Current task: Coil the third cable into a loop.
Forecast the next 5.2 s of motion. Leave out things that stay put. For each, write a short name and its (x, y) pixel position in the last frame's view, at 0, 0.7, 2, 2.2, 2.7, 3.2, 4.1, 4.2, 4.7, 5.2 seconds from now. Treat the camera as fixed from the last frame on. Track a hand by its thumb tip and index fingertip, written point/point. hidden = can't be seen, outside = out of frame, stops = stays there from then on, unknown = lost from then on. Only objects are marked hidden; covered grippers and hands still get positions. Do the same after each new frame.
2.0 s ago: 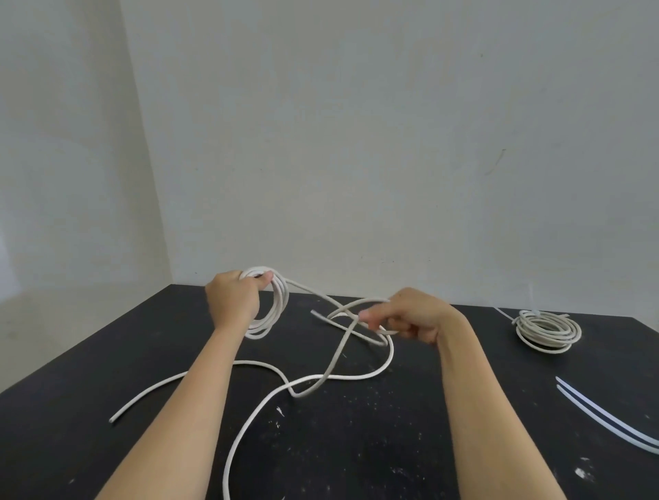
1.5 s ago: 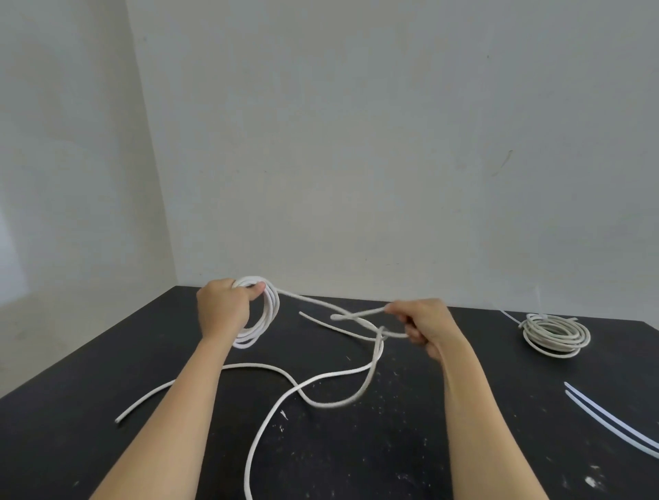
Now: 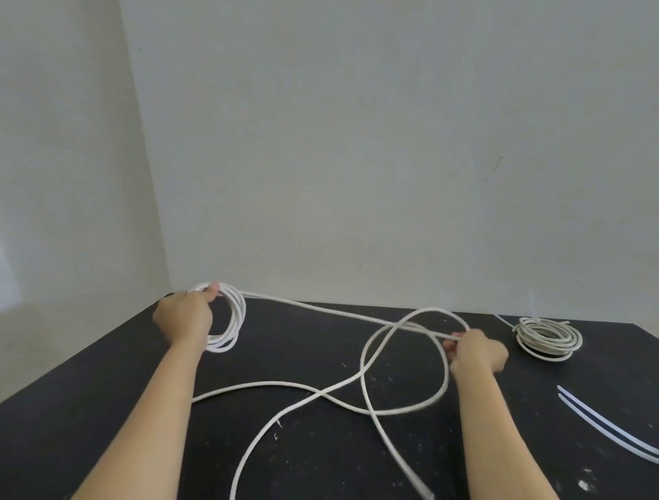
long white cable wound into a coil: (222, 318) (244, 300) (240, 272) (222, 280) (219, 304) (257, 322) (248, 314) (243, 313) (308, 329) (342, 358)
short white cable: (355, 408) (372, 391) stops
left hand: (215, 279)/(205, 297) (246, 267)/(229, 294) (227, 246)/(219, 257) (208, 249)/(203, 266) (198, 276)/(197, 292) (253, 289)/(253, 309) (220, 310)/(227, 305) (215, 306)/(223, 305) (304, 292)/(311, 316) (338, 307)/(328, 332)
right hand: (466, 339)/(458, 337) (408, 348)/(415, 341) (360, 363)/(363, 377) (364, 315)/(365, 334) (392, 321)/(410, 341) (405, 330)/(420, 293) (339, 352)/(342, 352) (335, 352)/(335, 352) (324, 311)/(314, 309) (347, 298)/(339, 334)

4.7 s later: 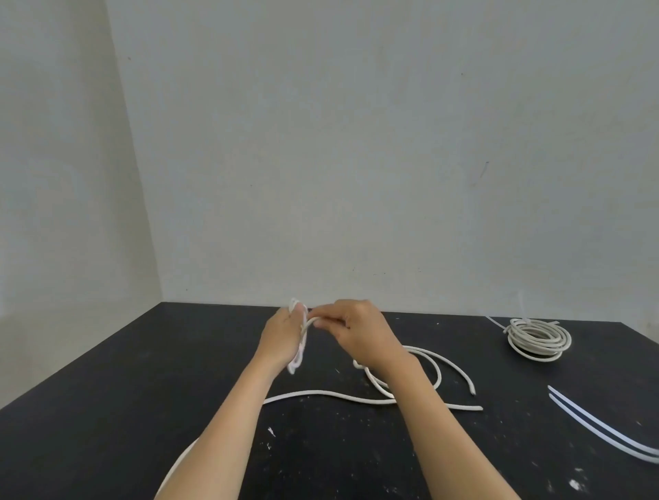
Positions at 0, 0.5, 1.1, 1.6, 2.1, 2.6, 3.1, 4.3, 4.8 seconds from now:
long white cable wound into a coil: (300, 336) (334, 364) (344, 349) (356, 359) (363, 358) (416, 304) (379, 312) (352, 350) (329, 329)
left hand: (296, 299)/(303, 322) (329, 313)/(320, 339) (331, 306)/(348, 328) (347, 323)/(344, 340) (340, 304)/(348, 324) (341, 315)/(349, 316) (316, 295)/(330, 292) (359, 295)/(346, 330) (323, 289)/(316, 309)
right hand: (316, 318)/(305, 316) (338, 304)/(332, 340) (360, 313)/(353, 334) (373, 332)/(360, 342) (350, 312)/(359, 339) (442, 279)/(437, 308) (400, 276)/(406, 308) (353, 297)/(367, 335) (351, 315)/(362, 347)

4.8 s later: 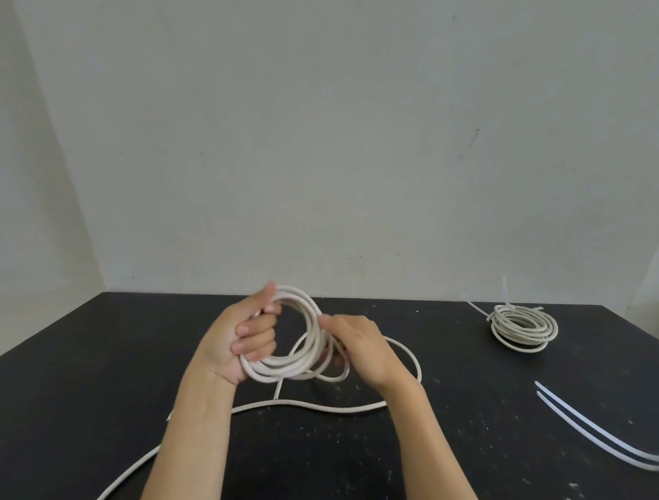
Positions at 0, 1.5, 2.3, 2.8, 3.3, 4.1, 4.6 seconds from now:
long white cable wound into a coil: (287, 336) (330, 375) (318, 344) (327, 332) (335, 349) (395, 312) (335, 322)
left hand: (276, 289)/(269, 311) (328, 328)/(338, 348) (309, 302)/(305, 327) (310, 279)/(321, 318) (331, 303)/(318, 331) (362, 384)/(344, 445) (319, 286)/(336, 304)
right hand: (315, 316)/(330, 353) (306, 334)/(301, 335) (320, 298)/(321, 333) (351, 289)/(350, 330) (353, 317)/(330, 306) (413, 278)/(405, 318) (345, 288)/(338, 321)

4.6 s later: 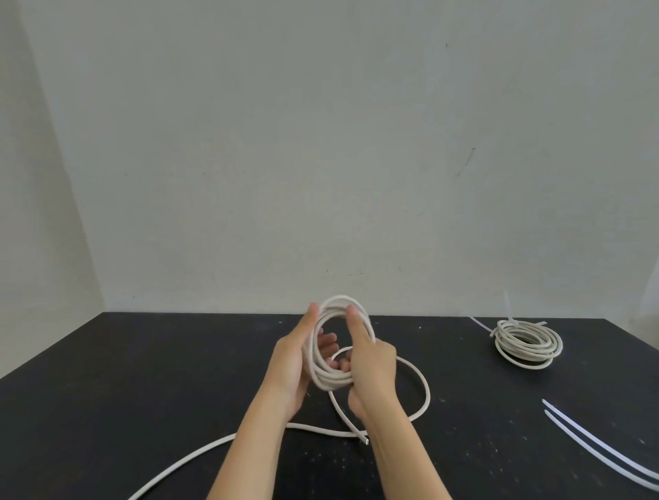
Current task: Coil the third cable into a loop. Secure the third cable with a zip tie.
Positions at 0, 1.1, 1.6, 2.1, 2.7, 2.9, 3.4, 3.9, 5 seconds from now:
long white cable wound into a coil: (339, 342) (347, 339) (349, 349) (337, 374) (391, 405) (399, 459) outside outside (267, 458)
white plastic zip tie: (598, 456) (598, 456) (598, 456) (598, 456) (598, 456) (598, 456) (597, 450) (573, 441) (329, 419)
left hand: (322, 307)/(339, 323) (330, 312)/(337, 350) (333, 320)/(345, 339) (326, 328)/(325, 358) (378, 350)/(380, 389) (379, 398)/(373, 437) (359, 437)/(356, 486) (353, 441)/(351, 489) (257, 411)/(253, 432)
right hand: (348, 307)/(342, 341) (384, 319)/(363, 351) (383, 320)/(374, 364) (366, 319)/(360, 366) (428, 358)/(404, 386) (469, 393)/(457, 417) outside/(629, 482) (606, 481)/(611, 460) (373, 419)/(364, 433)

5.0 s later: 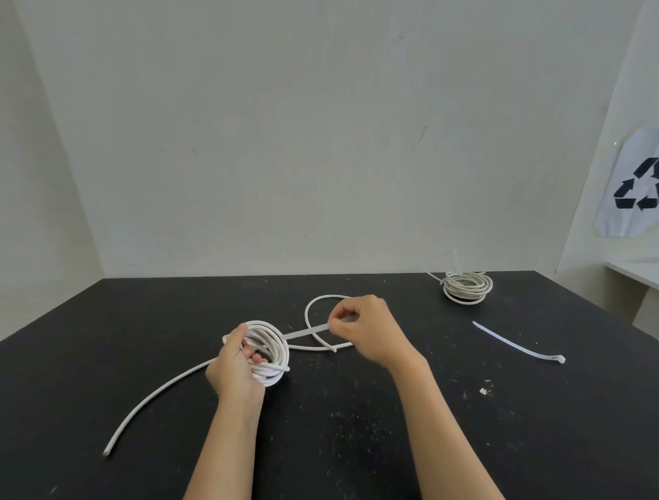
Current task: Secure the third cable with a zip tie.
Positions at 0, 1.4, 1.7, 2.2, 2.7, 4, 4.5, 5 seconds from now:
long white cable wound into a coil: (259, 353) (299, 354) (307, 354) (317, 355) (317, 347) (310, 345) (316, 346) (316, 340)
white plastic zip tie: (306, 332) (288, 329) (302, 330) (304, 328) (322, 332) (308, 321) (309, 324) (314, 318)
left hand: (251, 322)/(248, 335) (290, 320)/(299, 332) (304, 320)/(303, 347) (319, 319)/(310, 357) (323, 320)/(323, 314) (304, 314)/(311, 312) (310, 320)/(316, 320) (329, 323)/(318, 318)
right hand: (335, 319)/(329, 329) (315, 316)/(315, 304) (321, 319)/(318, 298) (323, 313)/(315, 306) (342, 306)/(335, 298) (309, 318)/(304, 311) (314, 310)/(305, 323) (323, 314)/(325, 322)

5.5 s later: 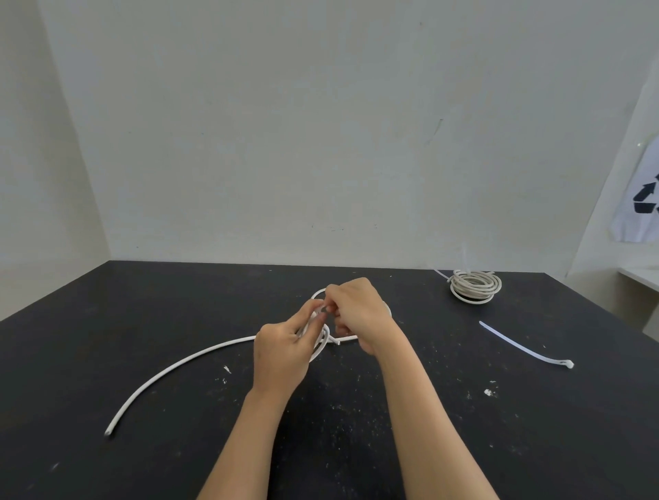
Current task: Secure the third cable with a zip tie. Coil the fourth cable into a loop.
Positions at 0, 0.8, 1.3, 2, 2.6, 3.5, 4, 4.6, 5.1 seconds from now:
long white cable wound into a coil: (318, 339) (324, 345) (326, 332) (310, 337) (357, 313) (473, 277) (481, 274) stops
short white cable: (253, 338) (253, 338) (253, 338) (253, 338) (253, 338) hidden hidden (294, 342) (309, 291)
white plastic zip tie: (320, 309) (330, 308) (328, 297) (273, 288) (337, 280) (464, 257) stops
left hand: (319, 311)/(323, 298) (328, 316)/(336, 313) (324, 305)/(335, 310) (290, 299)/(295, 310) (338, 286)/(338, 291) (463, 264)/(453, 266) (430, 263)/(420, 264) (198, 362)/(176, 351) (289, 289)/(294, 295)
right hand: (333, 302)/(332, 308) (327, 295)/(352, 306) (329, 274)/(354, 286) (336, 270)/(330, 307) (392, 280)/(374, 305) (512, 266)/(497, 275) (461, 257)/(460, 264) (347, 341)/(341, 338) (273, 317)/(275, 325)

